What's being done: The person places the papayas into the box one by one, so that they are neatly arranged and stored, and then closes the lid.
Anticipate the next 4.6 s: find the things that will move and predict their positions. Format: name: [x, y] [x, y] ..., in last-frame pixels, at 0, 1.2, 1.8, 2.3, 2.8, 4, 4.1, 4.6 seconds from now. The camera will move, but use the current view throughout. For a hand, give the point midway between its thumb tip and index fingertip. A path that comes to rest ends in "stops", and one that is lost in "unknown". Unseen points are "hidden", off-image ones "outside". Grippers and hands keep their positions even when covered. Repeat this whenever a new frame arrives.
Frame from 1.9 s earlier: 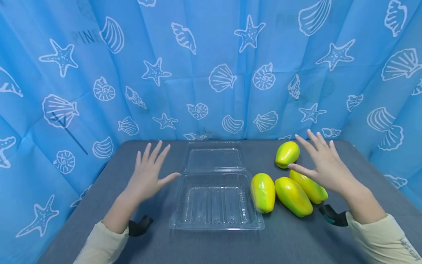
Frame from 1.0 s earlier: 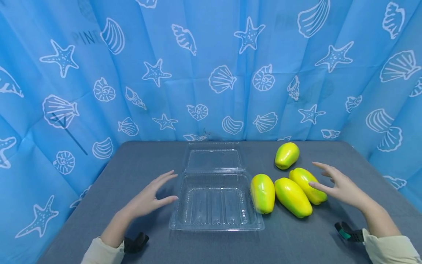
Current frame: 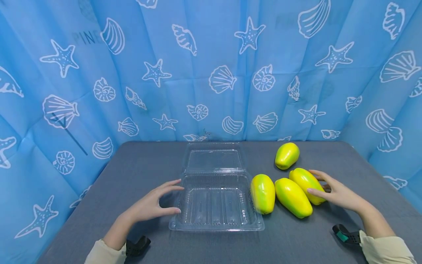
yellow-green papaya: [308, 186] [309, 185] [312, 178] [311, 173] [304, 170] [272, 168] [270, 168] [256, 171]
right hand: [312, 179] [314, 178] [317, 172] [318, 168] [308, 166] [275, 166] [273, 166] [260, 170]

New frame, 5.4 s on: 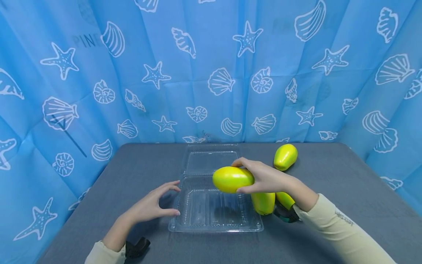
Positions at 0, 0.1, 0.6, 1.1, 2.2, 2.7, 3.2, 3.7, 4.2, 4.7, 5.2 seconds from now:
yellow-green papaya: [233, 180] [231, 180] [221, 184] [216, 187] [209, 186] [202, 186] [197, 187] stops
right hand: [238, 179] [235, 180] [226, 183] [220, 185] [209, 180] [200, 182] [194, 180] [190, 182] [194, 179] [219, 171] [257, 170]

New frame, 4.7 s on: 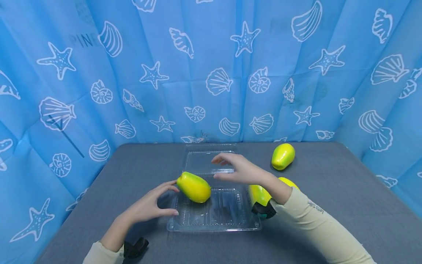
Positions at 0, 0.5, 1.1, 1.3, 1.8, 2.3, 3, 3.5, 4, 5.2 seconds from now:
yellow-green papaya: [288, 184] [288, 184] [288, 184] [288, 184] [288, 184] [290, 195] [291, 191] [291, 184] [290, 180] [275, 174]
right hand: [218, 171] [255, 170] [287, 176] [291, 179] [292, 186] [292, 188] [294, 186] [295, 179] [295, 176] [281, 172]

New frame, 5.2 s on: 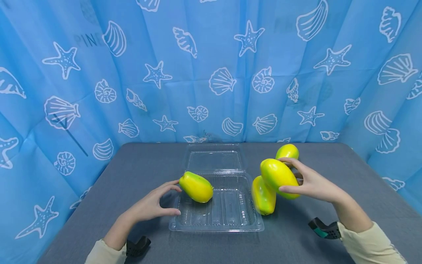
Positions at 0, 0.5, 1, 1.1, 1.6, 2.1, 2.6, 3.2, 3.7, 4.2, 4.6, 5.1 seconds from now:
yellow-green papaya: [280, 178] [271, 178] [261, 182] [259, 182] [250, 184] [243, 190] [232, 194] [220, 199] [215, 202] [211, 205] [211, 207] [208, 208]
right hand: [284, 173] [274, 174] [265, 178] [263, 179] [253, 182] [246, 186] [236, 190] [225, 196] [220, 199] [214, 203] [210, 204] [205, 205]

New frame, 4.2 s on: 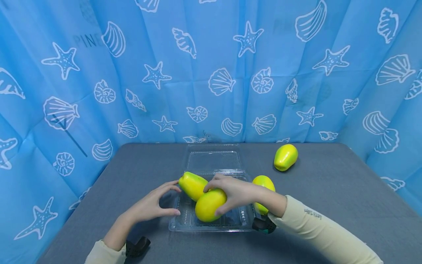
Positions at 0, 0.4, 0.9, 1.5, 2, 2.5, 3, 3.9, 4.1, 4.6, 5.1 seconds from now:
yellow-green papaya: [211, 205] [211, 208] [208, 208] [202, 210] [196, 211] stops
right hand: [214, 203] [210, 204] [205, 205] [197, 208] [191, 207] [189, 208] [195, 199] [239, 182] [251, 181] [264, 188] [267, 196]

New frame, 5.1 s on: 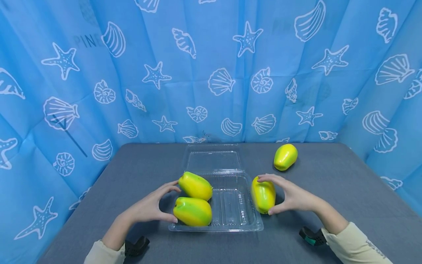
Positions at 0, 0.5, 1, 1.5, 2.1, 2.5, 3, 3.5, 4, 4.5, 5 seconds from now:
yellow-green papaya: [263, 194] [265, 189] [266, 186] [267, 184] [269, 180] [269, 180] [267, 177] [264, 177] [257, 175] [249, 176] [240, 179]
right hand: [267, 195] [269, 195] [270, 188] [272, 186] [273, 183] [273, 183] [271, 179] [268, 179] [262, 177] [254, 178] [244, 180]

